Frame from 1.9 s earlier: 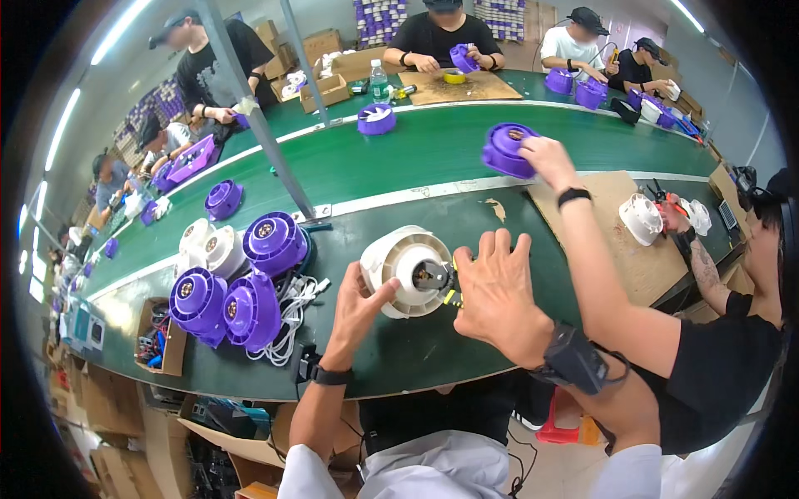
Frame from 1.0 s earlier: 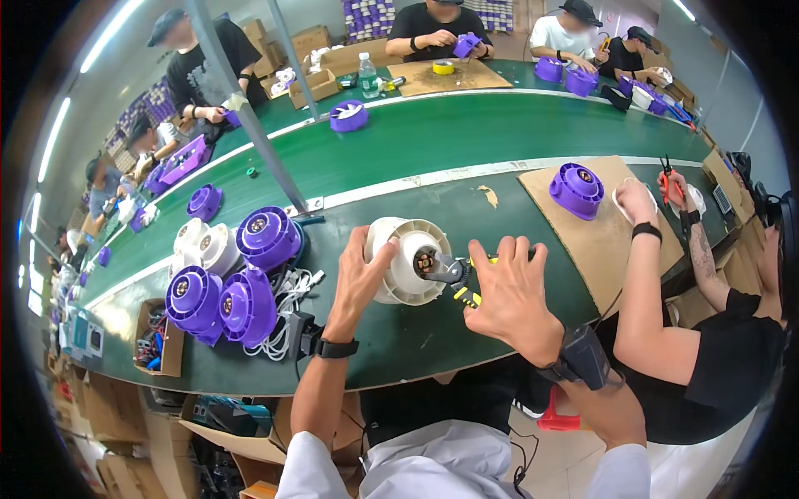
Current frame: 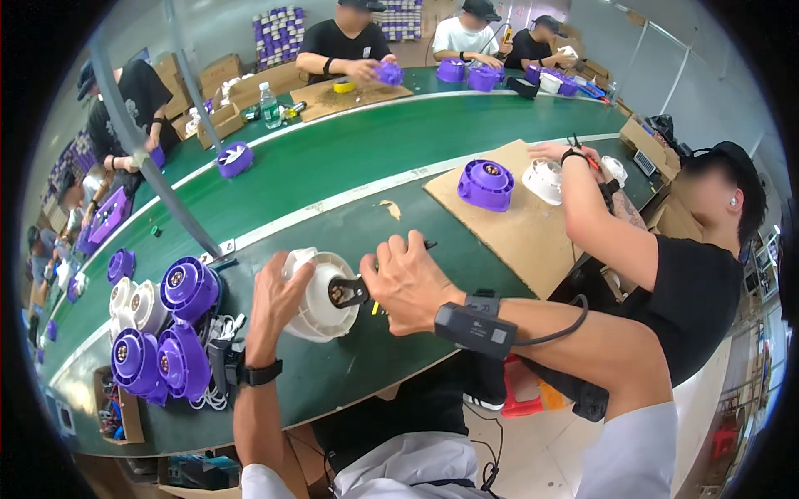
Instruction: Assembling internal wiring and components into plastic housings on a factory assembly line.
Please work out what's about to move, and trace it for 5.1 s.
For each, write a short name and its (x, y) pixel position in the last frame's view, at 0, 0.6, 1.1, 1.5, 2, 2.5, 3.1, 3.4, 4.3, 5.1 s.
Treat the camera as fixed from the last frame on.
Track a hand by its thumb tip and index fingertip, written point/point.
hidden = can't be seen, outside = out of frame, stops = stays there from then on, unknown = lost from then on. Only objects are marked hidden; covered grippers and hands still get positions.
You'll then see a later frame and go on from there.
white plastic housing: (321, 294) (318, 287) (315, 276) (309, 288) (324, 290) (318, 292) (313, 286) (302, 296) stops
yellow and black pliers: (365, 292) (376, 301) (369, 289) (363, 286) (369, 290) (373, 304) (363, 291) (346, 291) hidden hidden
copper coil stator with wires: (337, 292) (340, 293) (330, 280) (332, 288) (331, 285) (334, 294) (331, 291) (302, 288) hidden hidden
left hand: (306, 263)/(294, 261) (319, 309)/(283, 264) (322, 289)/(286, 256) (320, 260)/(304, 246) (304, 277)/(280, 262) (306, 290)/(280, 272) (314, 264)/(286, 257) (274, 281)/(277, 288) (280, 141)/(267, 143) (250, 127)/(248, 133)
right hand: (401, 296)/(383, 262) (386, 328)/(392, 297) (383, 314)/(388, 283) (393, 296)/(379, 262) (386, 314)/(389, 279) (390, 327)/(395, 296) (395, 309)/(385, 272) (373, 312)/(369, 269) (484, 201)/(464, 189) (522, 200)/(518, 186)

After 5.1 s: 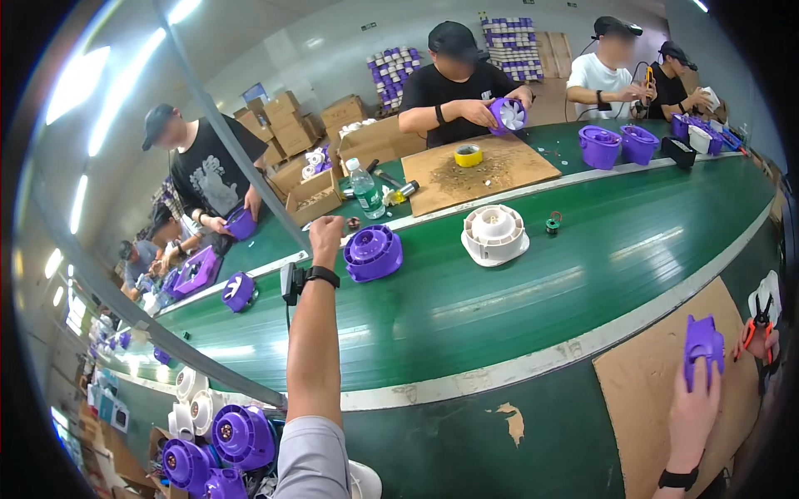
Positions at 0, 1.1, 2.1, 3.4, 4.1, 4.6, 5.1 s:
yellow and black pliers: hidden hidden hidden outside (611, 498) (616, 493) outside
purple plastic housing: (372, 253) (372, 253) (339, 284) (399, 353) (399, 353) (340, 329) (319, 291)
small green wired circuit board: (352, 223) hidden hidden (362, 285) hidden hidden hidden
left hand: (341, 217)/(341, 223) (343, 246)/(340, 247) (329, 268)/(324, 276) (341, 276)/(343, 283) (363, 288)/(342, 287) (372, 331)/(343, 294) (337, 297)/(299, 280)
right hand: (685, 389)/(687, 366) (728, 387)/(733, 367) (702, 373)/(709, 349) outside/(611, 481) (726, 284)/(725, 278) (693, 234)/(691, 224) (674, 202)/(670, 195)

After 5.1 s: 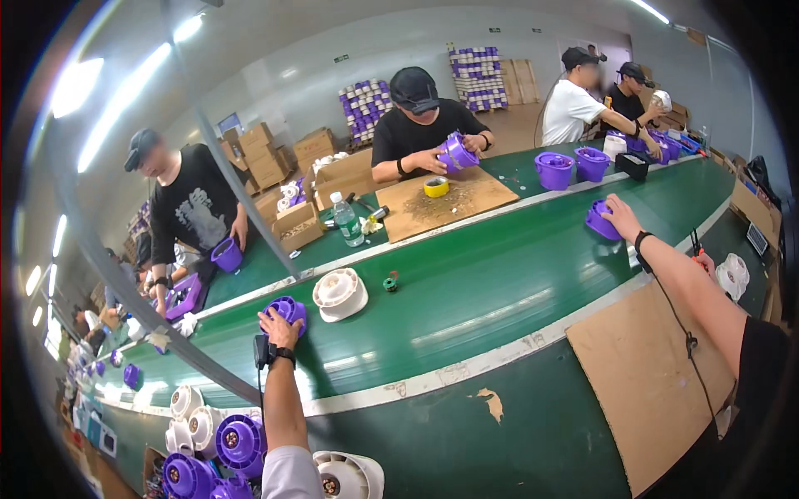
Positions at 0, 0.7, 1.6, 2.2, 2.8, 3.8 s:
white plastic housing: (346, 478) (348, 474) (388, 475) (373, 480) (372, 481) (372, 489)
yellow and black pliers: (580, 498) outside outside outside outside outside
purple plastic housing: (287, 317) (174, 487) stops
copper coil stator with wires: (328, 485) (329, 480) (388, 496) outside outside outside
left hand: (303, 323)/(269, 307) (310, 468)/(298, 459) (353, 492)/(357, 466) outside/(342, 485) outside/(341, 488) outside/(331, 471)
right hand: (608, 222)/(604, 216) outside outside outside outside outside

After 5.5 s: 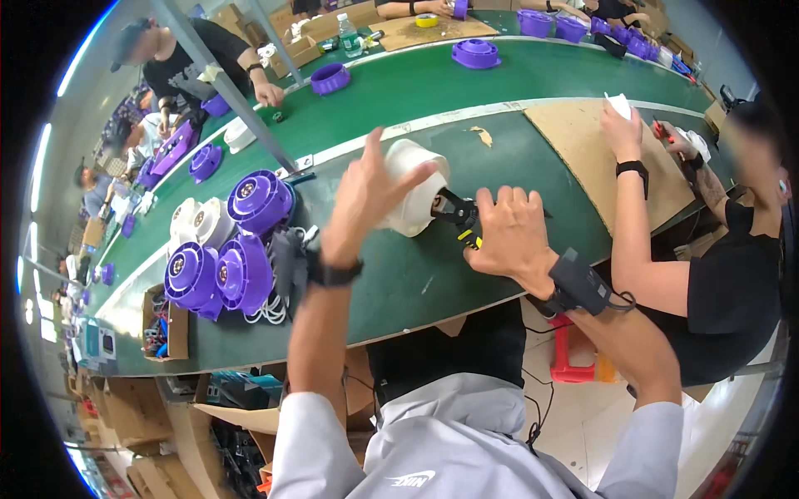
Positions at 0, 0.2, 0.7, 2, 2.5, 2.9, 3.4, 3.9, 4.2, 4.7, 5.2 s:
white plastic housing: (413, 187) (420, 180) (389, 164) (395, 181) (403, 187) (435, 179) (402, 180) (397, 207) (412, 210) (395, 213) (395, 213)
yellow and black pliers: (464, 218) (462, 229) (467, 249) (441, 216) (444, 236) (480, 230) (499, 256) (502, 244) (506, 244) (494, 278) (487, 287)
copper coil stator with wires: (438, 202) (440, 204) (403, 175) (416, 195) (423, 203) (445, 210) (470, 218) (472, 195) (473, 201) (456, 250) (453, 257)
left hand: (428, 182)/(397, 146) (425, 186)/(390, 158) (401, 158)/(372, 142) (397, 172)/(368, 167) (404, 172)/(375, 164) (417, 178)/(385, 172) (390, 164)/(369, 170) (363, 193)/(359, 225) (387, 196)/(378, 211) (412, 241)/(423, 236) (421, 226)/(426, 228)
right hand: (476, 248)/(487, 207) (466, 253)/(485, 231) (471, 265)/(493, 249) (450, 237)/(468, 216) (444, 250)/(465, 251) (459, 253)/(481, 227) (495, 283)/(510, 272) (506, 279)/(495, 264) (502, 257)/(499, 271) (515, 311)/(492, 296) (490, 322)/(474, 298)

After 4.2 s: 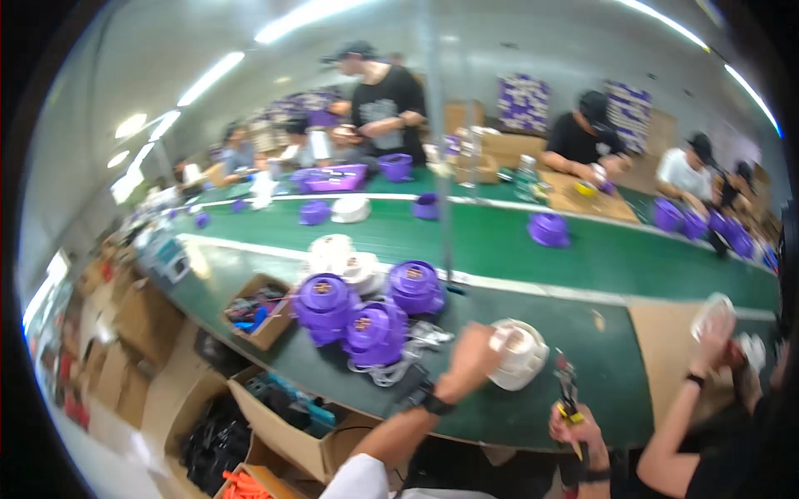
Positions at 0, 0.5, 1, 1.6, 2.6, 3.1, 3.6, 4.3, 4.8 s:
white plastic housing: (516, 353) (502, 350) (502, 350) (502, 350) (519, 294) (522, 250) (498, 237) stops
yellow and black pliers: (569, 403) (552, 424) (541, 430) (576, 429) (604, 421) hidden hidden hidden hidden
copper coil stator with wires: (562, 364) (540, 387) (511, 395) hidden (506, 299) (545, 244) hidden hidden (535, 233)
left hand: (505, 336)/(490, 342) (516, 377)/(522, 377) (525, 370)/(523, 371) (482, 313)/(485, 318) (538, 295)/(531, 282) (555, 236)/(544, 233) (502, 214)/(494, 212) (547, 241)/(543, 234) (561, 256)/(550, 258)
right hand: (563, 411)/(555, 421) (556, 452)/(543, 437) (532, 455)/(526, 434) (562, 451)/(565, 428) (607, 438)/(593, 420) (695, 345)/(700, 333) (695, 348)/(692, 336) (696, 339)/(683, 331) (686, 350)/(692, 335)

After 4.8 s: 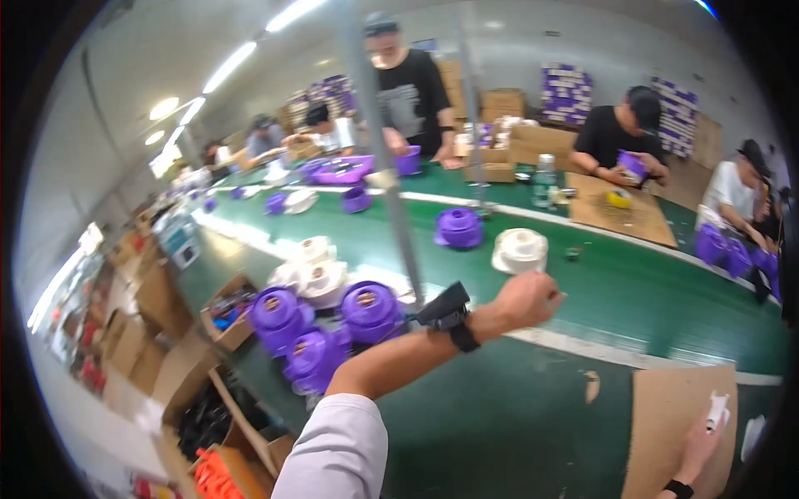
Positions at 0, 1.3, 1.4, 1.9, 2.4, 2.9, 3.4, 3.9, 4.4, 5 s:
yellow and black pliers: hidden (515, 492) (518, 487) (524, 490) (529, 493) (534, 496) (555, 487) (529, 458) (516, 443) (497, 458)
white plastic housing: (291, 276) (291, 276) (291, 276) (286, 280) (278, 275) (336, 323) (466, 429) (476, 421) (459, 421) (467, 405)
left hand: (557, 298)/(544, 298) (222, 258)/(224, 263) (252, 261)/(245, 264) (296, 291)/(278, 277) (287, 274)/(276, 268) (329, 347)/(325, 269) (475, 445)/(476, 404) (451, 404)/(448, 400) (441, 396)/(449, 391) (455, 406)/(440, 379)
right hand: (702, 423)/(713, 405) outside/(534, 480) outside/(530, 482) outside/(531, 488) unknown

